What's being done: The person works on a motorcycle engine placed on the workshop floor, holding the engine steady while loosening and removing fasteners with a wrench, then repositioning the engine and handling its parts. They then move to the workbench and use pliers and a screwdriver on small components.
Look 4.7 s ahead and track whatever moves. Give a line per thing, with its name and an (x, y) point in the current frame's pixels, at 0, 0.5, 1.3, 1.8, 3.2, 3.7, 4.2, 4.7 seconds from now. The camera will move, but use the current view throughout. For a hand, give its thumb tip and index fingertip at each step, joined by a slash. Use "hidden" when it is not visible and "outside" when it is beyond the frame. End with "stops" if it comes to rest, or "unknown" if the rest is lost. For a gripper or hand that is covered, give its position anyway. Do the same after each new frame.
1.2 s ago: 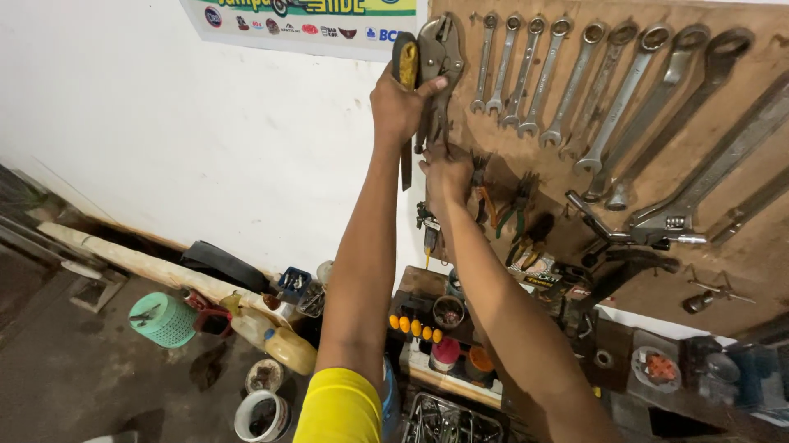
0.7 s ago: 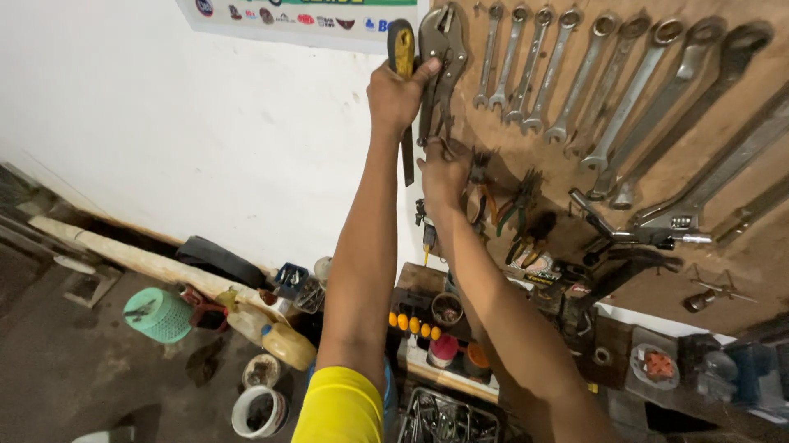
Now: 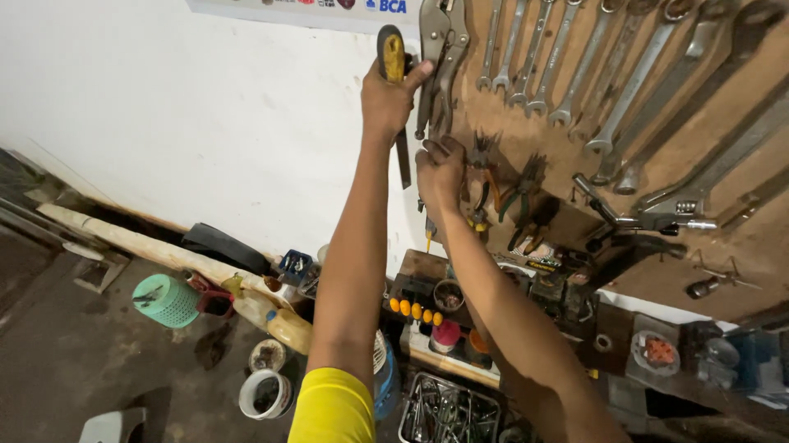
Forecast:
metal file with yellow and black handle: (397, 96) (408, 225) (627, 395) (724, 413) (777, 333) (702, 313) (703, 307) (689, 301)
left hand: (431, 67)/(412, 68) (430, 200)/(391, 197) (636, 397)/(625, 363) (776, 419)/(762, 395) (759, 384)/(751, 372) (726, 382)/(714, 368) (702, 385)/(691, 376) (663, 403)/(649, 392)
right hand: (422, 154)/(441, 138) (406, 281)/(413, 256) (621, 407)/(625, 396) (712, 424)/(730, 414) (764, 332)/(781, 328) (695, 313)/(709, 302) (696, 305)/(714, 295) (701, 314)/(716, 304)

